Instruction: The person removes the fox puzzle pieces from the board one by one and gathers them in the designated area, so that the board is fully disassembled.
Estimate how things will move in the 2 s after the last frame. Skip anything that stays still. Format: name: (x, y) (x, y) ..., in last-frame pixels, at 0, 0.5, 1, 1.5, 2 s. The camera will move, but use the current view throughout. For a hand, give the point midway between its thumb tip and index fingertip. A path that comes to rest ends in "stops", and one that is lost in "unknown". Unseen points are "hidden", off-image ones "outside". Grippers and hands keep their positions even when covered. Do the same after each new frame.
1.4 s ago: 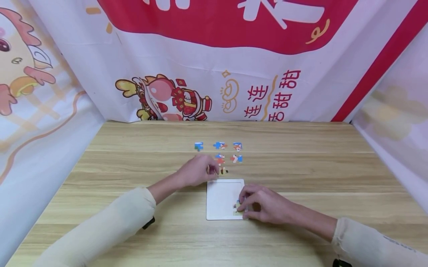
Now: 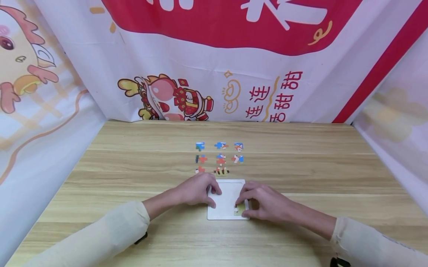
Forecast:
yellow-green puzzle piece: (240, 209) (240, 208) (240, 207) (239, 202) (241, 174)
right hand: (235, 210) (235, 208) (235, 207) (236, 197) (238, 170)

